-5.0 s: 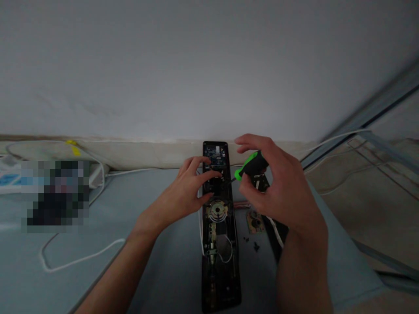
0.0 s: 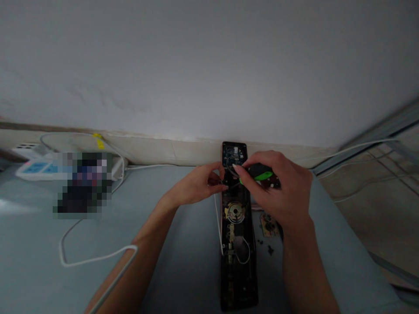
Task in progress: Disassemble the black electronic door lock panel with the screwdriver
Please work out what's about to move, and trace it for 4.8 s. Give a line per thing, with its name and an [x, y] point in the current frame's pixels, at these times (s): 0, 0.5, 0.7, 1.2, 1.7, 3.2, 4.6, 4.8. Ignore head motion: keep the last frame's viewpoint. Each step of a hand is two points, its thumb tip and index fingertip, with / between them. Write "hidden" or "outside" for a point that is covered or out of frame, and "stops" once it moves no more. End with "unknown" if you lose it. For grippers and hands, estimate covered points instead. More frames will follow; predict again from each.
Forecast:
left hand: [228, 189]/[227, 179] [228, 187]/[226, 182] [228, 188]/[225, 184] [227, 189]/[225, 186] [228, 188]/[225, 185] [222, 181]/[225, 179] stops
right hand: [239, 169]/[244, 165] [246, 172]/[250, 163] [249, 178]/[244, 159] [247, 176]/[247, 161] [247, 173]/[249, 164] [248, 178]/[246, 160] [248, 177]/[247, 158] [250, 174]/[248, 160]

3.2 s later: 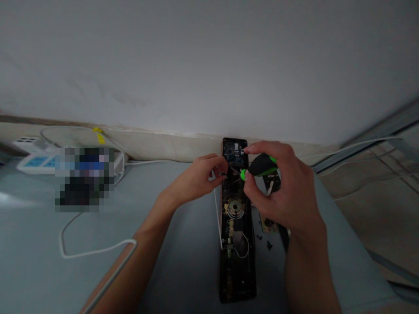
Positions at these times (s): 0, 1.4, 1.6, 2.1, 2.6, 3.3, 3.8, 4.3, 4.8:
green and black screwdriver: [259, 167] [260, 166] [261, 167] [264, 165] [290, 162] [293, 161] [318, 169] [321, 191] [340, 200]
left hand: [222, 177]/[225, 175] [222, 176]/[228, 177] [223, 176]/[229, 177] [224, 182]/[236, 178] [231, 183]/[237, 185] [231, 181]/[233, 182] [239, 190]/[247, 191] [261, 204]/[262, 208] [261, 207]/[264, 213]
right hand: [248, 173]/[247, 155] [248, 172]/[248, 152] [250, 169]/[249, 154] [257, 169]/[254, 153] [275, 162]/[289, 148] [279, 159]/[294, 144] [303, 171]/[309, 155] [311, 193]/[304, 179] [331, 203]/[325, 189]

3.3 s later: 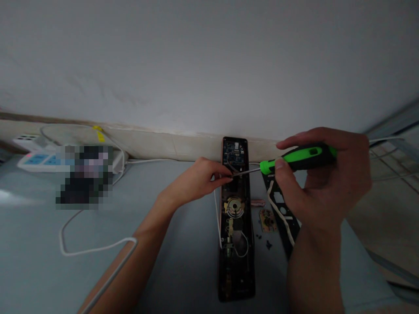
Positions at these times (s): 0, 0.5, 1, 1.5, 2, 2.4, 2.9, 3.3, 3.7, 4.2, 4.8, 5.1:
green and black screwdriver: [293, 160] [318, 169] [321, 191] [341, 200] [341, 200] [331, 179] [290, 154] [279, 153] [281, 152] [281, 151] [280, 155] [276, 156]
left hand: [230, 180]/[233, 182] [239, 189]/[247, 190] [261, 204]/[262, 208] [261, 206]/[263, 212] [261, 211]/[269, 218] [250, 185]/[253, 188] [232, 177]/[242, 169] [231, 178]/[240, 170] [231, 178]/[238, 157] [235, 177]/[246, 167] [236, 179]/[247, 174] [234, 180]/[246, 170]
right hand: [279, 159]/[294, 143] [303, 171]/[310, 154] [311, 192]/[305, 178] [331, 203]/[325, 188] [331, 203]/[324, 187] [320, 184]/[322, 163] [280, 158]/[283, 141] [271, 156]/[271, 142] [270, 150]/[274, 139] [268, 146]/[278, 143] [264, 152]/[273, 142] [266, 157]/[266, 140]

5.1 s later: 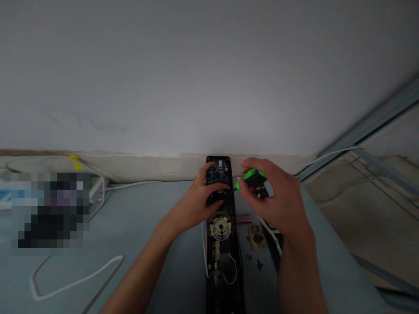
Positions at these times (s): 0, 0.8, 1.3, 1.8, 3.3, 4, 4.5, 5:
green and black screwdriver: [250, 179] [258, 179] [259, 177] [262, 179] [305, 190] [316, 200] [286, 185] [232, 164]
left hand: [220, 199]/[230, 188] [223, 201]/[228, 182] [221, 202]/[229, 182] [219, 201]/[228, 184] [242, 216]/[244, 221] unknown
right hand: [243, 180]/[239, 165] [249, 180]/[245, 160] [249, 180]/[247, 160] [255, 179]/[250, 158] [297, 194]/[291, 168] [309, 204]/[294, 182] [276, 191]/[279, 163] [226, 171]/[230, 145]

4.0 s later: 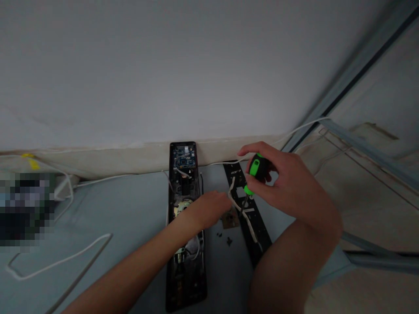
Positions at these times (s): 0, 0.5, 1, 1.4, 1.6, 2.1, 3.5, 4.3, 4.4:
green and black screwdriver: [256, 174] [210, 159] [159, 144] [157, 146] [158, 146] [155, 147] [161, 148] [165, 152] [167, 153]
right hand: [251, 178]/[236, 158] [206, 167]/[198, 136] [159, 153]/[149, 123] [158, 156]/[144, 126] [158, 155]/[146, 127] [156, 157]/[141, 127] [153, 151]/[154, 132] [163, 155]/[154, 138] [161, 153]/[158, 142]

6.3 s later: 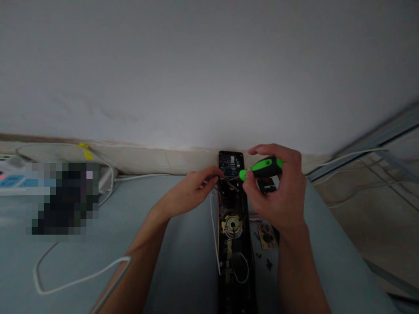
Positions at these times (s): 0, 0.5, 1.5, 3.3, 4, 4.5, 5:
green and black screwdriver: [261, 169] [262, 169] [270, 169] [340, 210] [326, 177] [282, 159] [280, 158]
left hand: [219, 180]/[226, 179] [219, 179]/[227, 179] [212, 178]/[223, 171] [261, 223]/[265, 229] [241, 186]/[245, 184] [234, 192]/[240, 180] [236, 192]/[243, 181]
right hand: [248, 170]/[254, 153] [249, 172]/[255, 150] [261, 168]/[267, 151] [332, 211]/[322, 197] [314, 180]/[325, 157] [271, 162]/[281, 138] [269, 161]/[276, 138]

